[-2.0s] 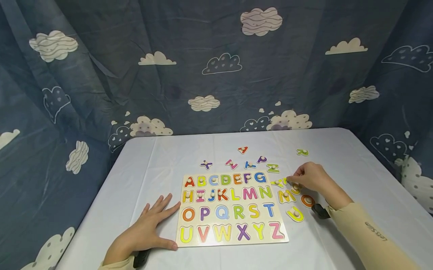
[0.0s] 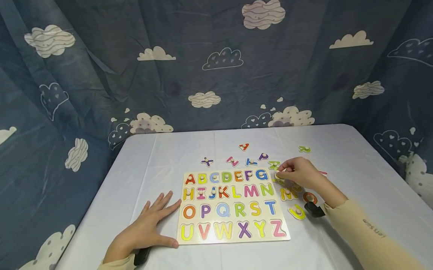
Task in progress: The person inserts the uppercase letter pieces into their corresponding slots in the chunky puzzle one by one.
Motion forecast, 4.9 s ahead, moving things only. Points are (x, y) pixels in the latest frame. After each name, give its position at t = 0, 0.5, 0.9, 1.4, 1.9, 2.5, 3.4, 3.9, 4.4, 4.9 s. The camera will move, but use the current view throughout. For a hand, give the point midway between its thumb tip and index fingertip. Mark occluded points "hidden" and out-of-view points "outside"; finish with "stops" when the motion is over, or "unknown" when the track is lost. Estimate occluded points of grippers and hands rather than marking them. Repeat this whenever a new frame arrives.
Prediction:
yellow-green letter L piece: (277, 175) (249, 186) (236, 192) stops
right hand: (283, 174) (256, 186) (244, 190) (240, 192) (240, 192) (267, 178) (322, 175) stops

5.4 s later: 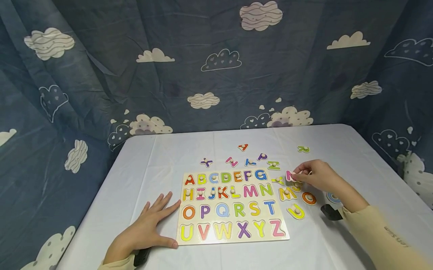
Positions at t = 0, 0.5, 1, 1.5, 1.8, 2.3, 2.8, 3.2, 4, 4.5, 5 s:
pink letter M piece: (293, 176) (267, 185) (250, 191) stops
green letter N piece: (273, 165) (273, 165) (273, 165) (273, 165) (273, 165) (273, 165) (273, 165) (273, 167) (274, 167) (271, 179) (265, 189)
right hand: (298, 177) (272, 185) (256, 190) (256, 190) (265, 178) (278, 166) (278, 164) (280, 167) (281, 168) (276, 180) (271, 188)

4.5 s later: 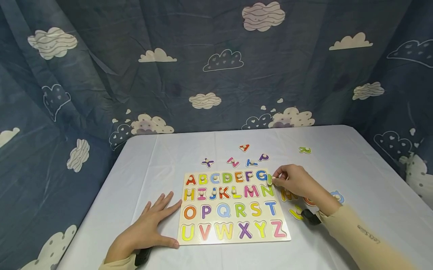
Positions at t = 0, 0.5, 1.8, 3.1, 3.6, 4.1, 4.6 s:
green letter N piece: (272, 180) (266, 189) stops
right hand: (277, 180) (273, 189) (307, 189) (317, 198) stops

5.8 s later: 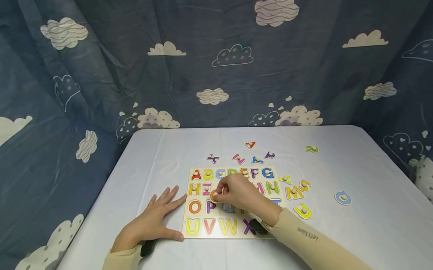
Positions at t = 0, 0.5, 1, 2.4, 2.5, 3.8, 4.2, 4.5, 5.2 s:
orange letter O piece: (216, 197) (195, 206) stops
purple letter P piece: (269, 155) (269, 155) (269, 155) (269, 155) (269, 155) (269, 155) (264, 154) (259, 156) (240, 172)
right hand: (224, 197) (206, 204) (203, 207) (249, 173) (258, 165) (276, 155) (272, 154) (266, 156) (248, 172)

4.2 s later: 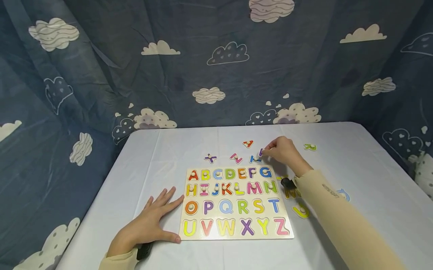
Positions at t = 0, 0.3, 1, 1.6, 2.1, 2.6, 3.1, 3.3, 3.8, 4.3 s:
purple letter P piece: (262, 153) (257, 155) (237, 172) (216, 201) (208, 207) stops
right hand: (269, 152) (263, 155) (246, 172) (223, 200) (216, 205) (214, 207) (242, 196) (269, 189) (333, 189) (347, 194)

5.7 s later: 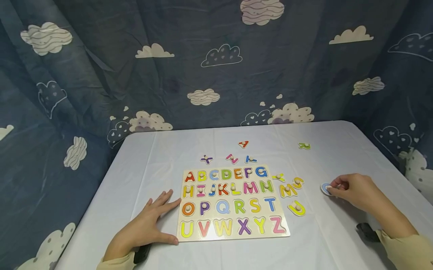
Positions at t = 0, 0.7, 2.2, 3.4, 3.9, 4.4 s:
light blue letter Q piece: (327, 189) (286, 185) (222, 207) stops
right hand: (335, 188) (291, 186) (230, 206) (261, 169) (290, 157) (316, 145)

